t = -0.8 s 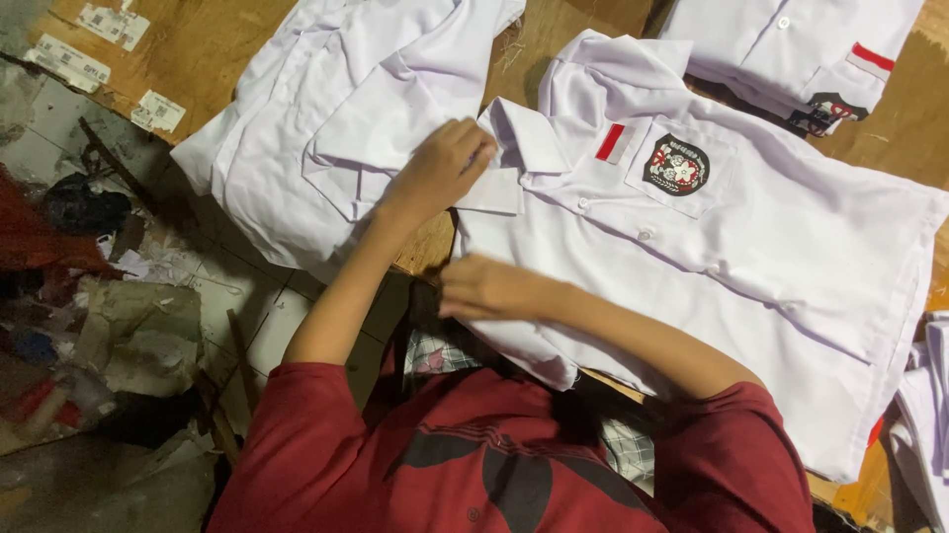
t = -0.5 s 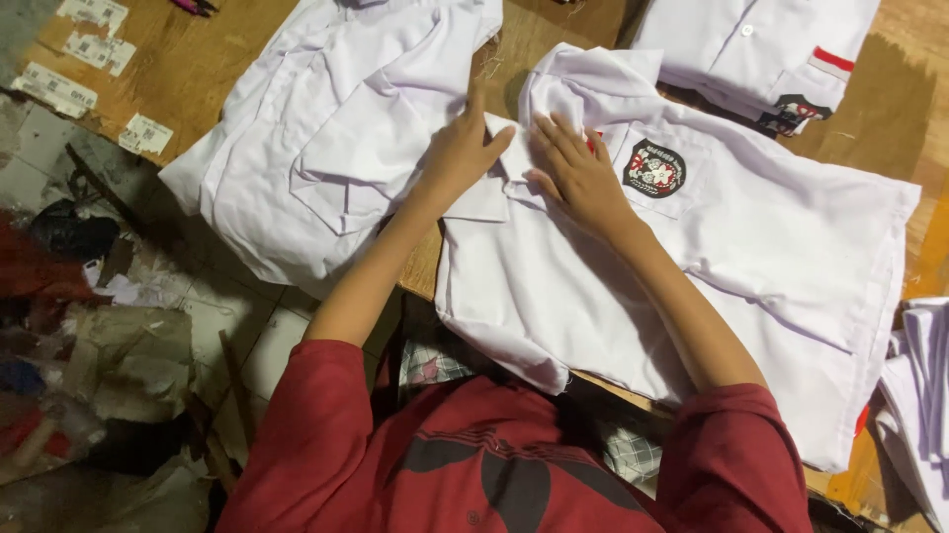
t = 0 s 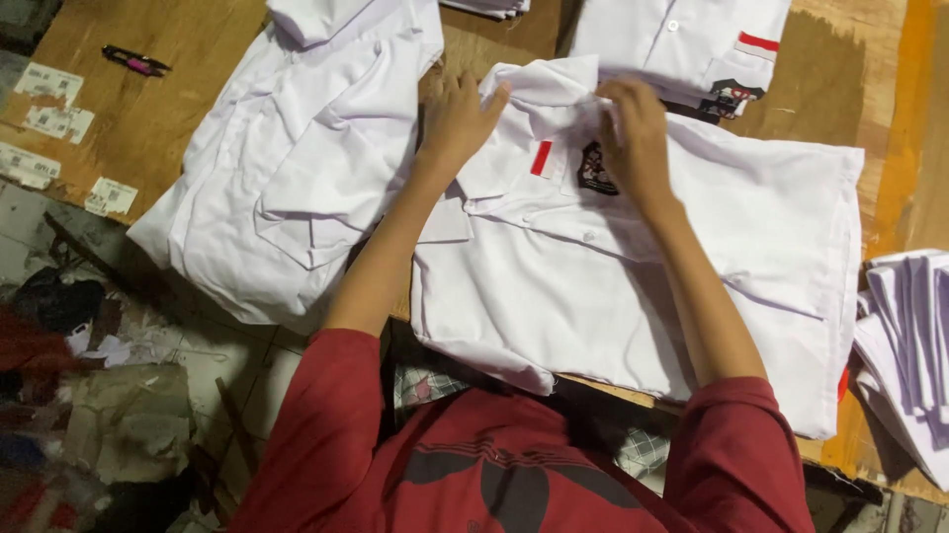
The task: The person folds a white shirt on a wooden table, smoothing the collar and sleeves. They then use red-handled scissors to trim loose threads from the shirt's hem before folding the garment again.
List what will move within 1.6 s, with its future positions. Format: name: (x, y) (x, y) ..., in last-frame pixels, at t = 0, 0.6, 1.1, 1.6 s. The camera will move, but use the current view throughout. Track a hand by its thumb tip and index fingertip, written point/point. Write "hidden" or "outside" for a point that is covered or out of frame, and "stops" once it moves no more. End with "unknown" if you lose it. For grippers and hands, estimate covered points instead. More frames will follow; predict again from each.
left hand: (505, 87)/(472, 86) (480, 147)/(520, 116) (500, 123)/(498, 93) (569, 34)/(560, 48)
right hand: (604, 109)/(601, 90) (578, 101)/(579, 101) (631, 60)/(635, 47) (629, 79)/(621, 60)

